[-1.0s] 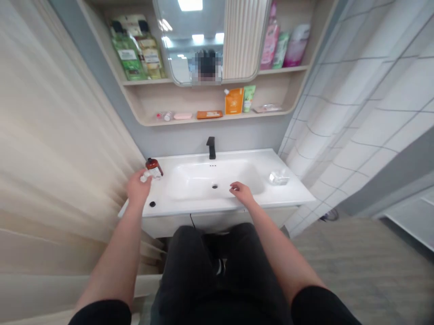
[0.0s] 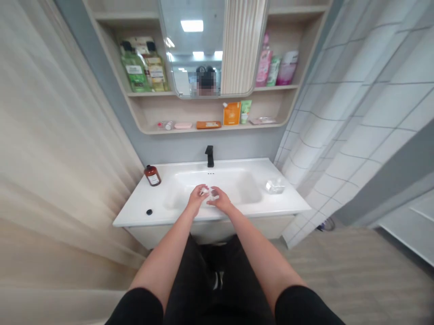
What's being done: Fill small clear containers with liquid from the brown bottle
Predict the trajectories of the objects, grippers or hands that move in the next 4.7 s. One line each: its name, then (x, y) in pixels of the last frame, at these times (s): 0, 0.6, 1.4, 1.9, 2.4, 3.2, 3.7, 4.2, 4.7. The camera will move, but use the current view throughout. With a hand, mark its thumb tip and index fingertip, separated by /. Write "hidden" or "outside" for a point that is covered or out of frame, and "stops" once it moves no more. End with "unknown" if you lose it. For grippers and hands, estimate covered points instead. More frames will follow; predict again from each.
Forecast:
white pump top: (205, 190) (204, 190) (204, 190) (204, 191) (199, 191) (146, 199) (142, 202) hidden hidden
left hand: (209, 193)/(204, 186) (210, 196)/(203, 185) (210, 196)/(203, 185) (211, 197)/(204, 185) (203, 189)/(201, 188) (150, 197)/(145, 199) (143, 201)/(139, 204) (148, 183)/(135, 179) (161, 175)/(152, 174)

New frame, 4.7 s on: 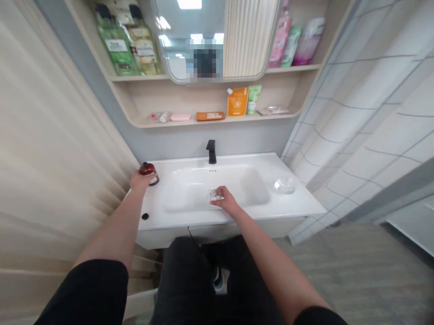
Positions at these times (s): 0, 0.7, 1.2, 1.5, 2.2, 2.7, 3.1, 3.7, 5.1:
brown bottle with white label: (149, 173) (191, 196) (197, 195) (197, 196) (192, 197) (191, 195) stops
left hand: (158, 174)/(148, 173) (198, 199)/(190, 189) (200, 201)/(194, 188) (199, 201)/(196, 188) (194, 201)/(199, 187) stops

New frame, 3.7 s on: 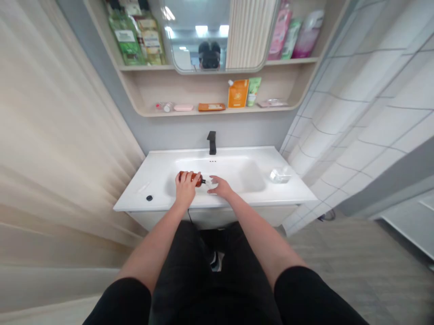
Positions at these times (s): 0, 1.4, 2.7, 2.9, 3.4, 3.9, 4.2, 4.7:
brown bottle with white label: (191, 178) (190, 177) (191, 176) (191, 176) (194, 173) (196, 170) (197, 169) (199, 166)
left hand: (193, 185)/(201, 173) (193, 184)/(201, 174) (193, 184)/(202, 174) (194, 184)/(202, 174) (196, 181)/(205, 173) (197, 177)/(206, 170) (197, 176)/(207, 170) (200, 174)/(210, 169)

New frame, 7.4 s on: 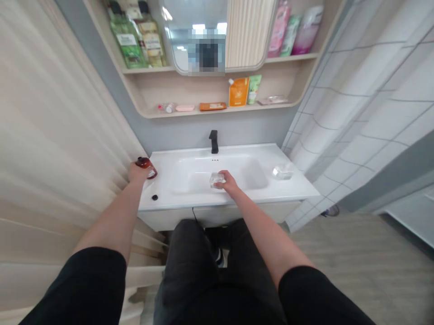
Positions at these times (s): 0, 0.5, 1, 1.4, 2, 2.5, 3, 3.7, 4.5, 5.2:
white pump top: hidden hidden (148, 179) (203, 172) (213, 174) stops
left hand: (154, 168)/(141, 165) (147, 184)/(139, 180) (155, 180)/(152, 178) (206, 174)/(206, 170) (212, 178)/(215, 172) stops

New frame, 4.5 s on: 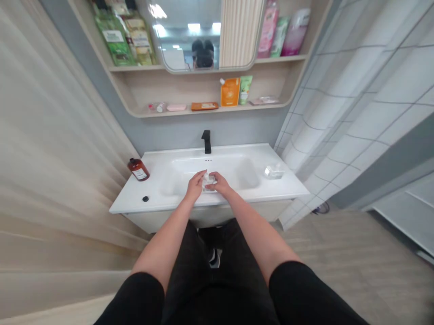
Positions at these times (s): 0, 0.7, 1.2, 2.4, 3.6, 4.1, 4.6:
small clear container: (210, 182) (211, 183) (210, 182) (210, 183) (284, 180) (278, 168) (272, 161)
white pump top: (205, 177) (205, 177) (205, 177) (204, 176) (283, 174) (278, 162) (273, 155)
left hand: (204, 177)/(207, 172) (205, 178)/(207, 171) (204, 178)/(207, 172) (207, 180)/(204, 172) (195, 189)/(192, 189) stops
right hand: (205, 186)/(209, 176) (205, 186)/(209, 176) (205, 187)/(209, 176) (204, 188)/(208, 177) (274, 181)/(290, 180) (269, 173)/(285, 171) (270, 170)/(278, 169)

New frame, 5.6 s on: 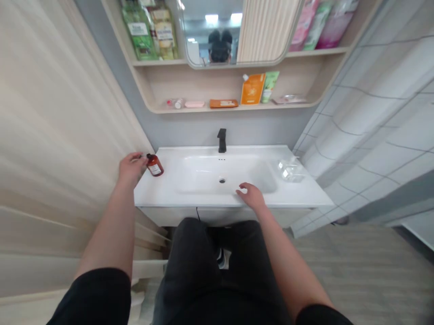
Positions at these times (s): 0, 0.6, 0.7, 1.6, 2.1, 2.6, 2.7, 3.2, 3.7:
brown bottle with white label: (155, 165) (156, 165) (156, 165) (228, 206) (230, 214) (234, 216) (250, 207) (307, 179) (307, 181)
black bottle cap: (144, 158) (146, 156) (148, 157) (223, 196) (226, 206) (226, 208) (248, 192) (314, 172) (315, 171)
left hand: (147, 158)/(143, 156) (152, 156)/(149, 155) (155, 158)/(149, 155) (223, 196)/(219, 193) (221, 201)/(219, 188) (224, 205)/(219, 192) (217, 202)/(215, 190) (191, 189)/(189, 188) (191, 190)/(190, 192)
right hand: (238, 190)/(239, 187) (239, 189)/(239, 187) (239, 189)/(239, 187) (221, 217)/(227, 191) (224, 229)/(228, 198) (229, 231)/(233, 200) (245, 215)/(253, 193) (295, 182)/(312, 178) (252, 189)/(250, 186)

